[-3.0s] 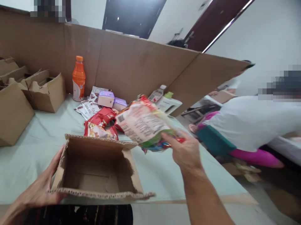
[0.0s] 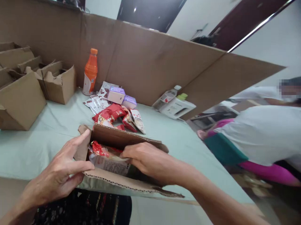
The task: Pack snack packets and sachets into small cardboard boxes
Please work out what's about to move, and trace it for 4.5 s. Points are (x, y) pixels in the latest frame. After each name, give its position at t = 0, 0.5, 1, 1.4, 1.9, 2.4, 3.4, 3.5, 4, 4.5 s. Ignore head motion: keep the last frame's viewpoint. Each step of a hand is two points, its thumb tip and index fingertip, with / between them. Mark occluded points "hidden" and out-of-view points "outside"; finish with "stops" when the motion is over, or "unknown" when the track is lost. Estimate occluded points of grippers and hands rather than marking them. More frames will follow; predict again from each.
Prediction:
small taped cardboard box: (125, 161) (127, 156) (125, 160) (128, 157) (121, 155) (155, 174) (201, 115) (195, 119) stops
clear snack packets with red and green print: (111, 160) (120, 159) (120, 159) (120, 159) hidden hidden hidden hidden hidden hidden
left hand: (79, 164)/(95, 171) (82, 166)/(84, 141) (97, 165)/(107, 151) (96, 153)/(104, 135) (94, 153)/(109, 143) unknown
right hand: (133, 158)/(124, 166) (172, 155)/(167, 152) (156, 160)/(145, 152) (177, 155)/(175, 136) (141, 186)/(136, 159) (183, 199)/(175, 181) (201, 117)/(210, 119) (203, 121)/(216, 120) (128, 144)/(127, 139) (129, 146)/(128, 140)

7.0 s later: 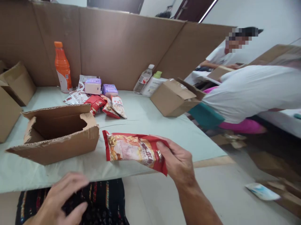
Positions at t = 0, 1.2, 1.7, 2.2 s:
red snack packet with yellow picture: (135, 150) (120, 181) (145, 163) hidden
right hand: (155, 140)/(148, 138) (150, 169)/(146, 151) (139, 158)/(138, 151) unknown

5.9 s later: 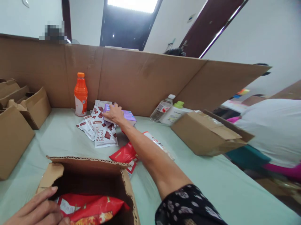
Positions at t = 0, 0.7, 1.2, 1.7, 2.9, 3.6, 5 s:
small cardboard box: hidden hidden (96, 212) (94, 206) (96, 201) outside (86, 205)
purple and pink tissue pack: (111, 114) (133, 113) stops
white Super Meal sachet: (105, 133) (106, 133) (106, 134) (101, 153) (86, 189) stops
white Super Meal sachet: (97, 115) (97, 115) (97, 115) hidden (100, 121) (88, 174) (82, 178)
right hand: (105, 112)/(109, 107) (112, 128)/(117, 128) (110, 132)/(112, 134) (129, 177)/(115, 184) (114, 122)/(107, 122) (114, 165)/(90, 168) (98, 172)/(87, 170)

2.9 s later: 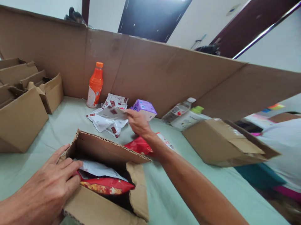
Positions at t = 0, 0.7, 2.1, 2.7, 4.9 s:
small cardboard box: (108, 181) (115, 203) (101, 182) (109, 176) outside
white Super Meal sachet: (113, 113) (124, 152) (96, 160) hidden hidden
left hand: (70, 193)/(79, 189) (64, 194)/(75, 193) (58, 188)/(67, 154) (75, 161)/(81, 143) (103, 197)/(121, 192)
right hand: (127, 115)/(120, 115) (162, 145)/(137, 144) (113, 158)/(101, 155) (139, 180)/(130, 153) (298, 212)/(300, 202)

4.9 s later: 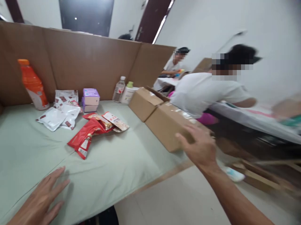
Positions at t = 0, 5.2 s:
small cardboard box: (174, 127) (114, 123)
white Super Meal sachet: (52, 119) (58, 125)
left hand: (56, 198)/(70, 183) (28, 180)/(38, 174)
right hand: (171, 135)/(172, 129) (56, 117)/(59, 117)

